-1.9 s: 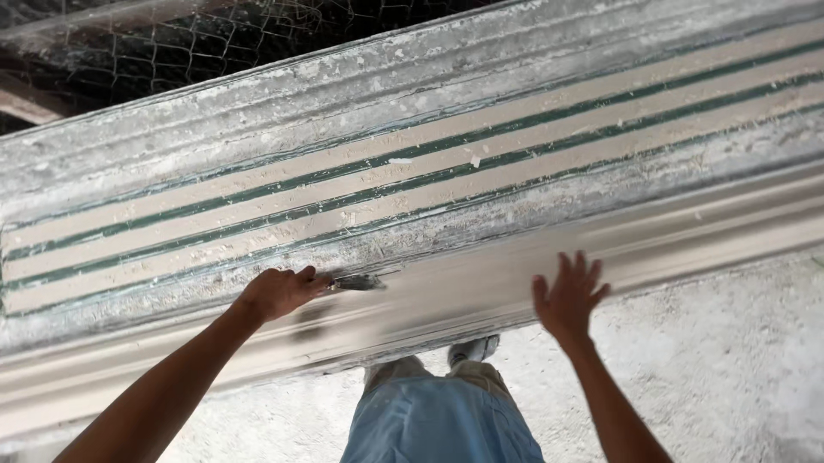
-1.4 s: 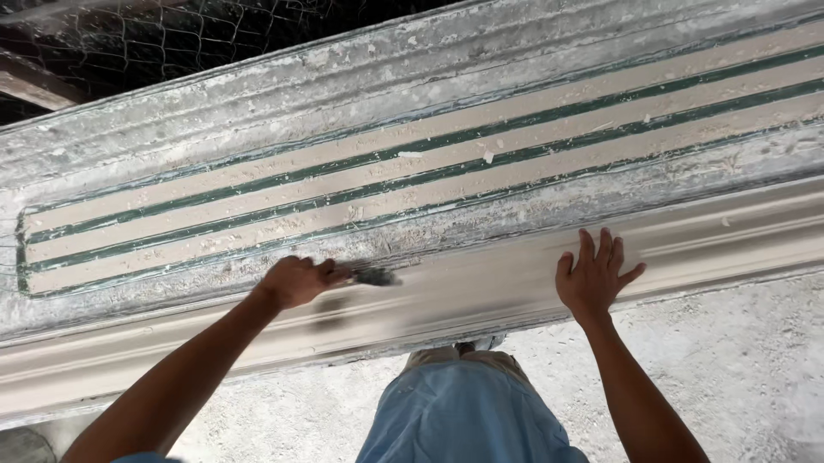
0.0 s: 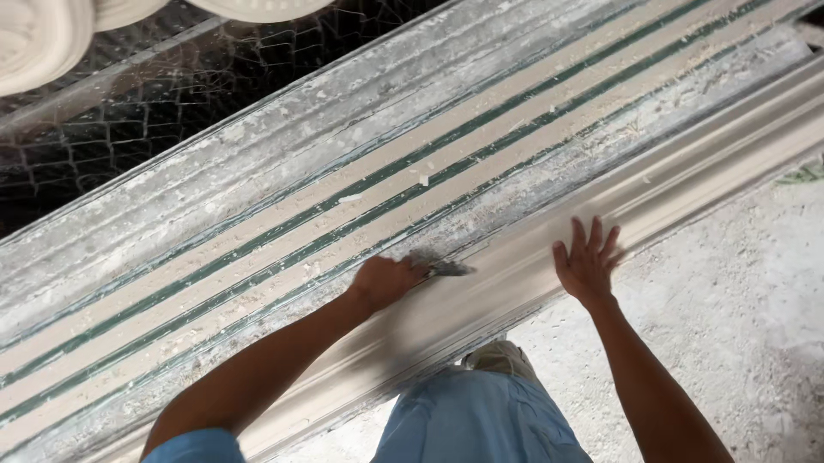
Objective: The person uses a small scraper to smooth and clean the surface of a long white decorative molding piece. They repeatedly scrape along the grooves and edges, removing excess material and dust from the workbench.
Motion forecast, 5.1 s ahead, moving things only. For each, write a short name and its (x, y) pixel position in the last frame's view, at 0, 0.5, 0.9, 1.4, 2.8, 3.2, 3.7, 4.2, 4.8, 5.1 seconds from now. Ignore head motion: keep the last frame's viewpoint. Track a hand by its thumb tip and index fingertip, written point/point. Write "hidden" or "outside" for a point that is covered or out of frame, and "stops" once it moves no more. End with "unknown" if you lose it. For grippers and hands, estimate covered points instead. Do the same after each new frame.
small metal scraper with purple handle: (435, 269) (495, 236) (553, 206) (585, 190) (615, 179) (622, 177) (645, 164) (677, 147) (687, 141) (730, 119)
left hand: (416, 277)/(425, 266) (471, 241)/(487, 233) (524, 217)/(536, 201) (557, 199)/(564, 188) (581, 189)/(597, 173) (587, 192)/(607, 174) (611, 176)/(632, 162) (648, 159)/(662, 148) (672, 148)/(680, 141) (701, 129)/(710, 120)
right hand: (551, 240)/(572, 213) (565, 258)/(574, 228) (653, 186)/(662, 161) (648, 195)/(654, 171) (806, 104)/(813, 83) (801, 105)/(806, 84) (797, 105)/(807, 84) stops

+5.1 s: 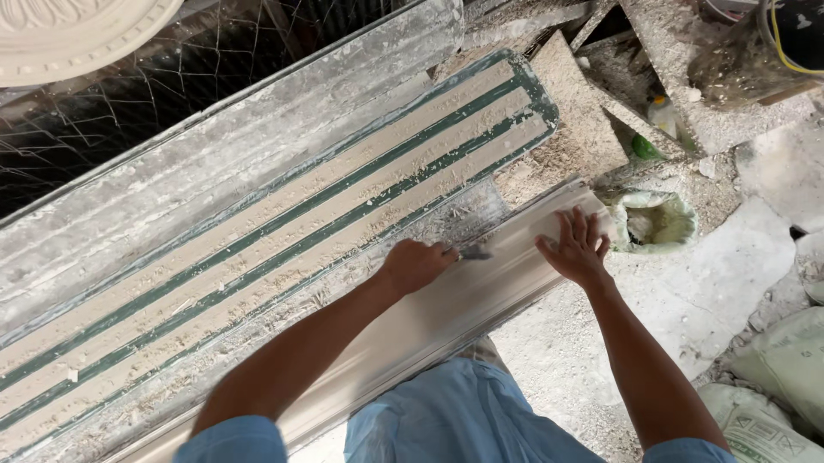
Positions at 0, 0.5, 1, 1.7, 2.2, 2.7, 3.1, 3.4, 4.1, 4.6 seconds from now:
small metal scraper with purple handle: (463, 253) (461, 257) (460, 258) (508, 228) (510, 228) (520, 223) (540, 212) (542, 209) (383, 393) outside
left hand: (435, 265)/(448, 253) (439, 264)/(449, 250) (446, 263)/(458, 248) (478, 242)/(488, 224) (489, 236)/(500, 219) (505, 231)/(510, 218) (522, 218)/(528, 207) (524, 211)/(519, 210) (395, 421)/(378, 408) outside
right hand: (534, 238)/(557, 207) (533, 238)/(556, 207) (531, 241)/(554, 212) (531, 241)/(555, 211) (530, 246)/(555, 217) (527, 252)/(554, 223) (524, 254)/(550, 224) (523, 251)/(548, 220) (497, 236)/(502, 208) (293, 382)/(277, 379)

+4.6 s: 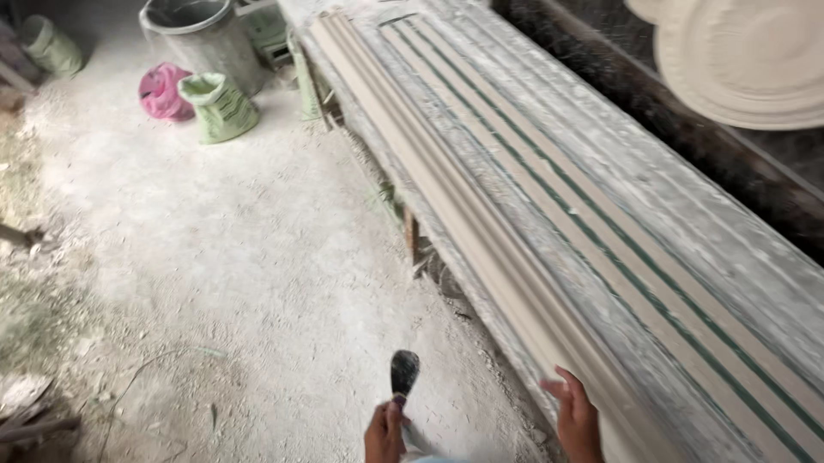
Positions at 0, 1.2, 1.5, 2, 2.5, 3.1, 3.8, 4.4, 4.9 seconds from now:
small metal scraper with purple handle: (402, 383) (308, 210) (325, 159) (341, 88) (344, 94) (327, 68) (319, 73) (311, 117) (336, 123)
left hand: (396, 391)/(402, 394) (315, 223)/(313, 226) (327, 168)/(323, 166) (348, 101)/(337, 95) (348, 101)/(338, 99) (334, 82)/(324, 69) (323, 80)/(317, 76) (308, 118)/(307, 124) (332, 125)/(335, 134)
right hand: (562, 386)/(556, 367) (397, 197)/(396, 202) (392, 158)/(394, 151) (378, 126)/(386, 114) (377, 128)/(383, 116) (375, 127)/(382, 116) (372, 126)/(379, 114) (373, 127)/(380, 116) (381, 133)/(389, 122)

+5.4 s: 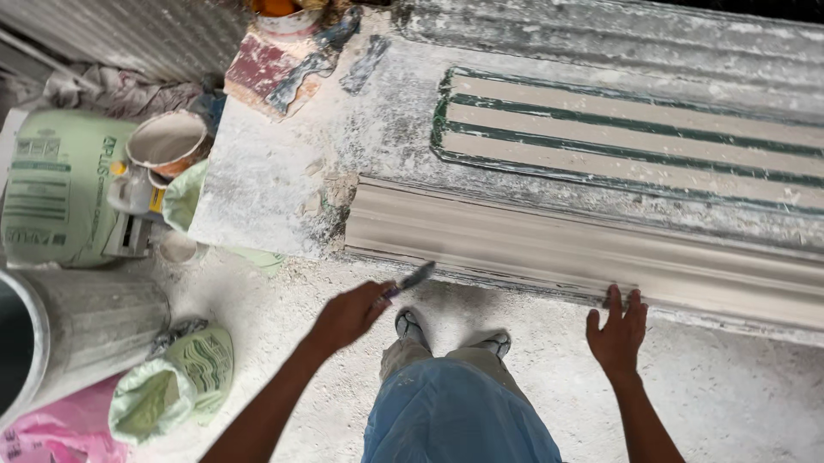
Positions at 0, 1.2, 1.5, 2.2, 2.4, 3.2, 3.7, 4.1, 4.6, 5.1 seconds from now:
small metal scraper with purple handle: (408, 282) (408, 260) (433, 265) (467, 274) (484, 277) (542, 288) (557, 287) (566, 291) (605, 300) (647, 309)
left hand: (388, 305)/(390, 291) (377, 276)/(389, 271) (391, 279)/(405, 271) (440, 291)/(457, 282) (446, 295)/(467, 285) (505, 303)/(524, 293) (535, 303)/(552, 297) (541, 309)/(556, 298) (581, 318)/(605, 310) (612, 327)/(632, 312)
right hand: (590, 310)/(612, 282) (591, 298)/(642, 292) (589, 300)/(641, 294) (588, 299)/(636, 296) (590, 301)/(634, 297) (588, 301)/(636, 296) (614, 322)/(653, 306) (696, 322)/(746, 314) (702, 332)/(741, 319) (721, 336)/(748, 319)

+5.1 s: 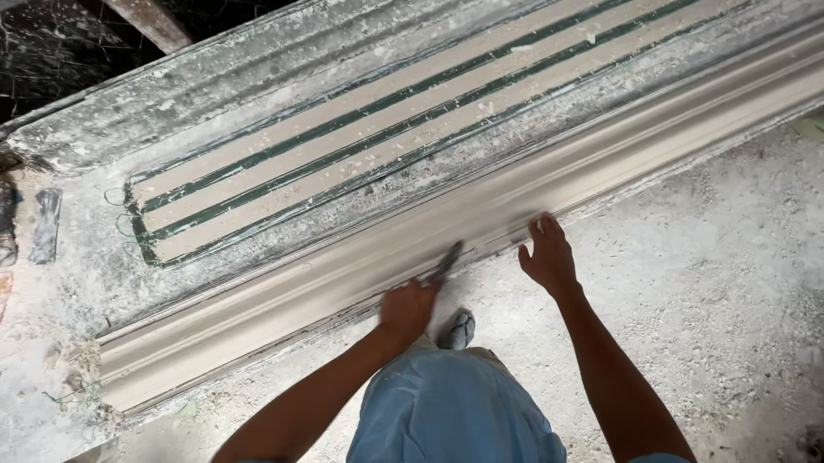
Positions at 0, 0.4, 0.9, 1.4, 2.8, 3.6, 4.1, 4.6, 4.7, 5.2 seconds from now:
small metal scraper with purple handle: (445, 264) (457, 259) (540, 217) (505, 231) (588, 193) (645, 170) (689, 160) (702, 148) (707, 145) (710, 142)
left hand: (425, 300)/(437, 274) (438, 292)/(451, 276) (525, 242)/(535, 229) (499, 256)/(501, 242) (574, 220)/(573, 209) (626, 200)/(631, 189) (681, 185)/(678, 178) (692, 173)/(691, 167) (694, 172)/(697, 163) (702, 164)/(702, 154)
right hand: (519, 244)/(531, 216) (521, 245)/(535, 212) (566, 223)/(590, 187) (607, 185)/(630, 163) (672, 175)/(686, 146) (695, 151)/(722, 127) (727, 148)/(735, 125) (732, 156)/(745, 121) (731, 155)/(746, 120) (804, 101)/outside

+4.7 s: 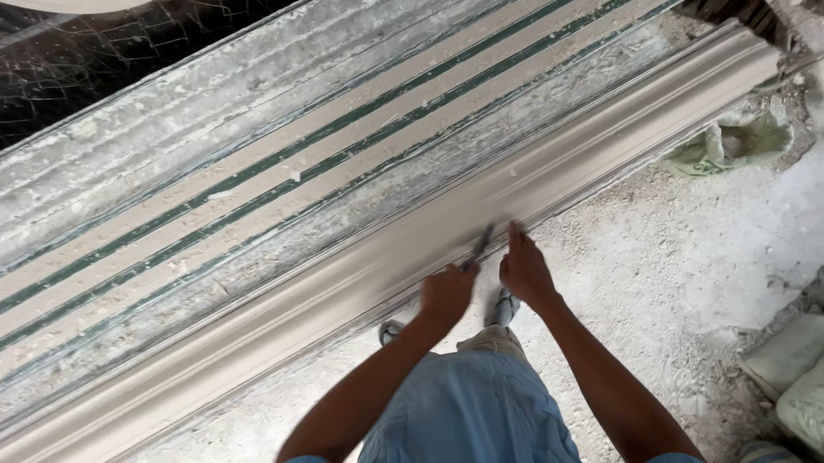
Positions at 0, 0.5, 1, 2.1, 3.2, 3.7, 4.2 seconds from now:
small metal scraper with purple handle: (476, 250) (484, 243) (453, 261) (536, 216) (598, 182) (613, 177) (616, 168)
left hand: (462, 281)/(470, 268) (473, 270)/(478, 256) (448, 286)/(453, 275) (525, 244)/(533, 231) (583, 208)/(590, 195) (607, 202)/(609, 193) (622, 189)/(625, 179)
right hand: (506, 255)/(515, 218) (575, 192)/(595, 164) (571, 204)/(590, 172) (599, 204)/(602, 167) (678, 140)/(681, 119) (694, 143)/(685, 120) (707, 137)/(700, 117)

